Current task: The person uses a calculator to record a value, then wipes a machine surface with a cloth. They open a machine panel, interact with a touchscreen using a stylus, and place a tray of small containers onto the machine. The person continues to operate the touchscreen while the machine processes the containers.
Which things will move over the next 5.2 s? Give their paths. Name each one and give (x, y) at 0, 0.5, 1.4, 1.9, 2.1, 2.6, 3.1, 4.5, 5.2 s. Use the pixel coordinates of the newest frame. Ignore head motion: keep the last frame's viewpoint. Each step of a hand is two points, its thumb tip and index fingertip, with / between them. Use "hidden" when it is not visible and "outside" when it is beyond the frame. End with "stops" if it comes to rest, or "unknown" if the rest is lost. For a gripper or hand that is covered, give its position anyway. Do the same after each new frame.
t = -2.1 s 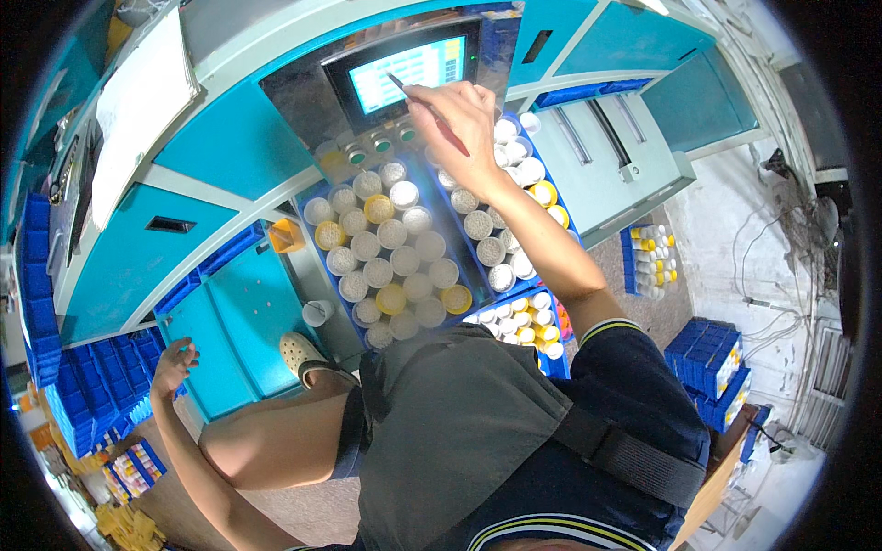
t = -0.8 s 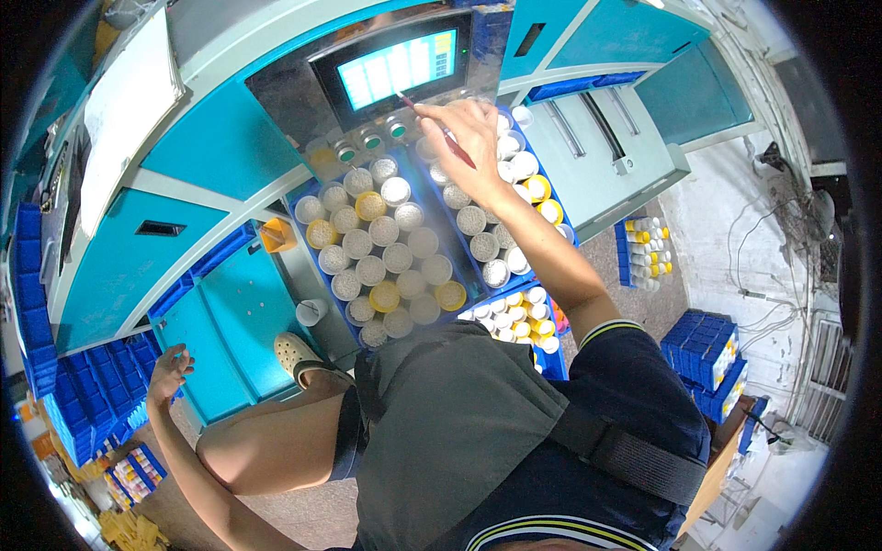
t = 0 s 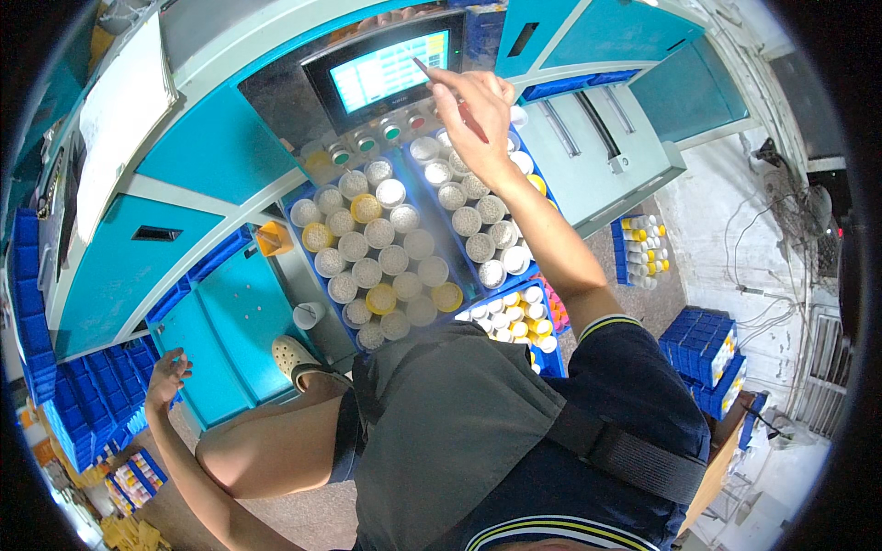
red stylus pen: (452, 99) (451, 118) (461, 113) (440, 127) (449, 124) (467, 93) (467, 107) (452, 112) (439, 127)
right hand: (439, 91)/(433, 76) (437, 108)/(431, 96) (447, 104)/(443, 89) (430, 123)/(424, 111) (438, 117)/(432, 104) (453, 83)/(451, 70) (454, 98)/(451, 86) (439, 101)/(433, 86) (419, 122)/(414, 107)

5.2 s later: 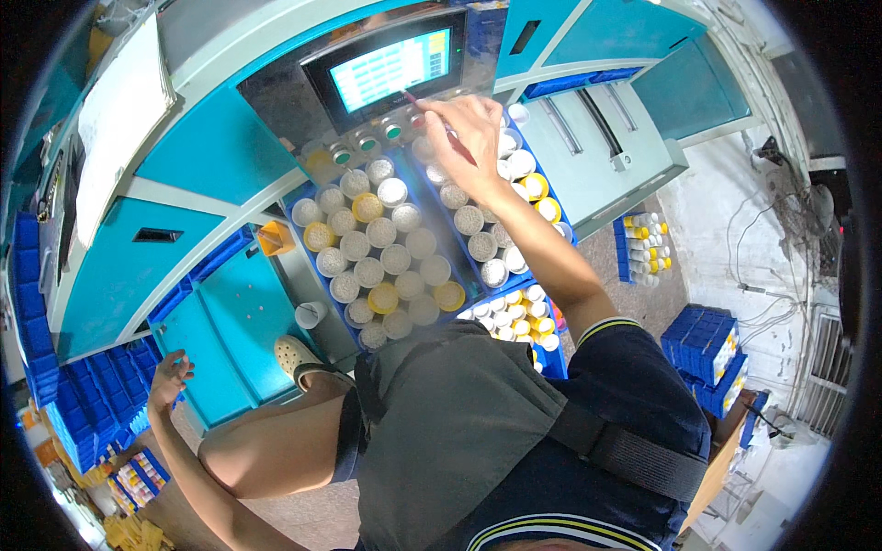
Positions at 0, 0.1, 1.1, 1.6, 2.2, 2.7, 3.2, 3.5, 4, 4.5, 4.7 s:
red stylus pen: (441, 127) (441, 124) (459, 100) (447, 100) (443, 98) (474, 107) (476, 98) (441, 126) (410, 139) stops
right hand: (420, 122)/(415, 107) (427, 119)/(422, 105) (444, 89)/(439, 73) (429, 91)/(424, 75) (425, 88)/(420, 73) (456, 98)/(453, 84) (463, 93)/(461, 81) (427, 124)/(424, 109) (404, 146)/(397, 127) stops

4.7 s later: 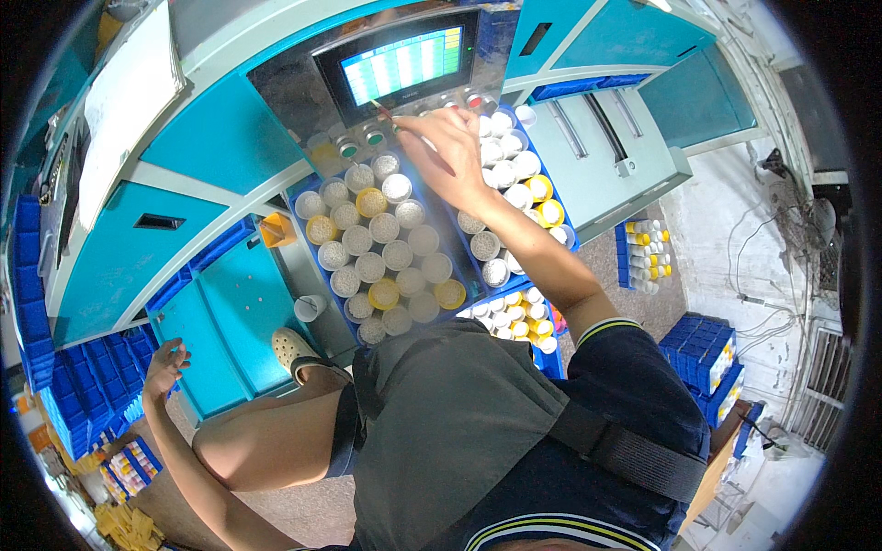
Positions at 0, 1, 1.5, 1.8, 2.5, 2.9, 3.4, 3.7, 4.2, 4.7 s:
red stylus pen: (415, 135) (436, 131) (446, 127) (464, 121) (490, 101) stops
right hand: (408, 139)/(401, 122) (424, 134)/(423, 120) (435, 127)/(433, 114) (451, 121)/(450, 108) (477, 97)/(476, 82) stops

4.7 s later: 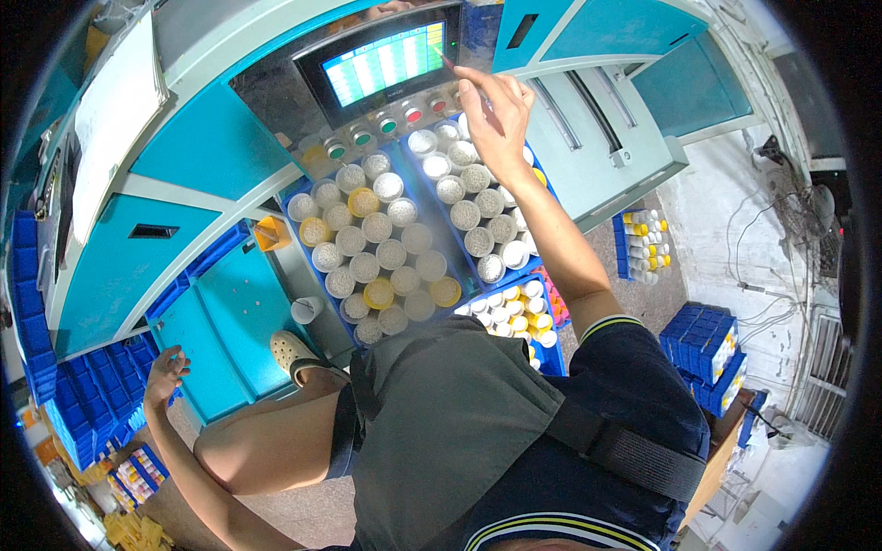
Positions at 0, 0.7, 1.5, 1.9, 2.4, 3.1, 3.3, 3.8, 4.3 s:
red stylus pen: (477, 94) (475, 92) (476, 92) (473, 104) (471, 101) (419, 128) (418, 128) (437, 119) (473, 99)
right hand: (462, 88)/(459, 73) (460, 88)/(460, 74) (463, 89)/(461, 75) (457, 96)/(457, 81) (455, 94)/(454, 80) (409, 126)/(402, 111) (404, 127)/(400, 114) (425, 116)/(419, 101) (458, 92)/(454, 77)

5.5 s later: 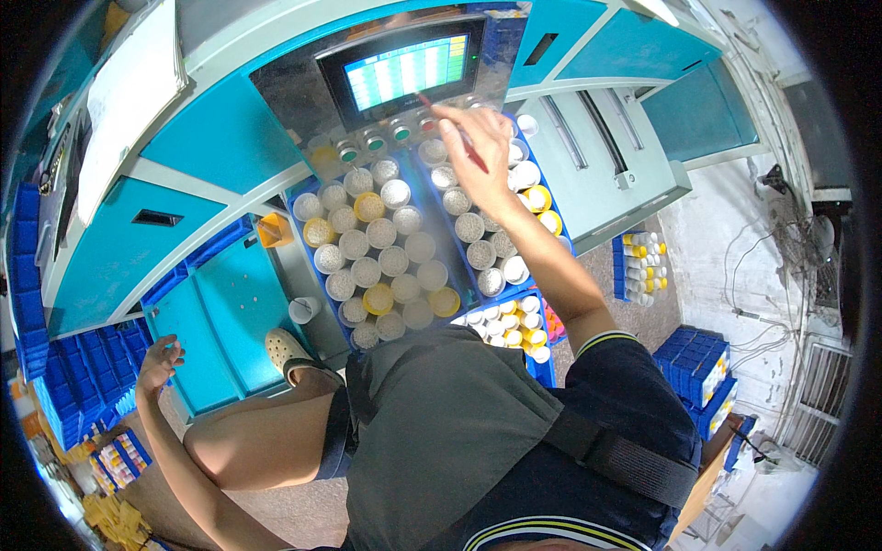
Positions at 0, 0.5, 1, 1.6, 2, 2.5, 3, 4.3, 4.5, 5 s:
red stylus pen: (455, 132) (434, 137) (413, 143) (426, 116) (453, 107) (453, 117) (452, 132) (463, 120) stops

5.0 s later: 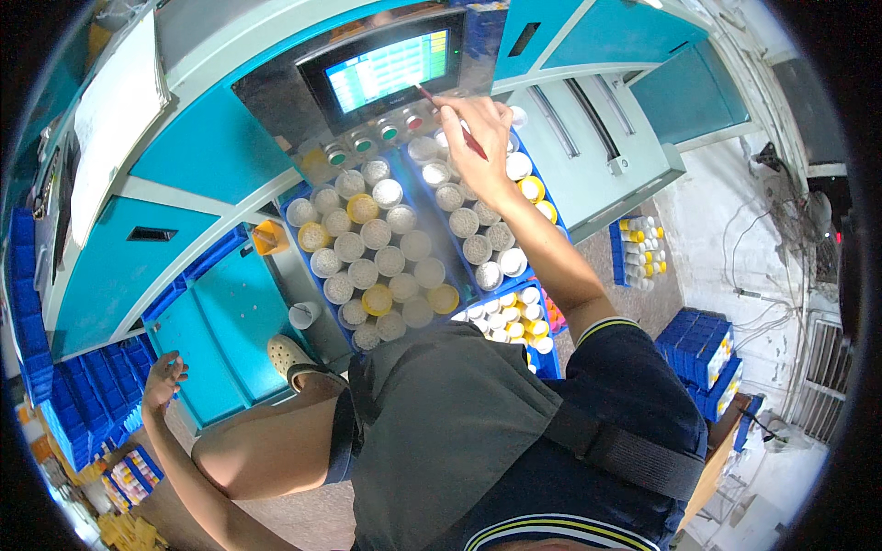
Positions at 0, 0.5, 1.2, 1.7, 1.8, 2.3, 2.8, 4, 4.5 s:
red stylus pen: (453, 121) (458, 121) (440, 129) (469, 95) (467, 93) (471, 112) (474, 110) (460, 123) (442, 109)
right hand: (441, 115)/(437, 105) (444, 112)/(441, 100) (428, 125)/(424, 112) (455, 87)/(449, 72) (455, 87)/(448, 71) (459, 102)/(451, 90) (460, 102)/(455, 90) (447, 118)/(443, 106) (424, 103)/(421, 90)

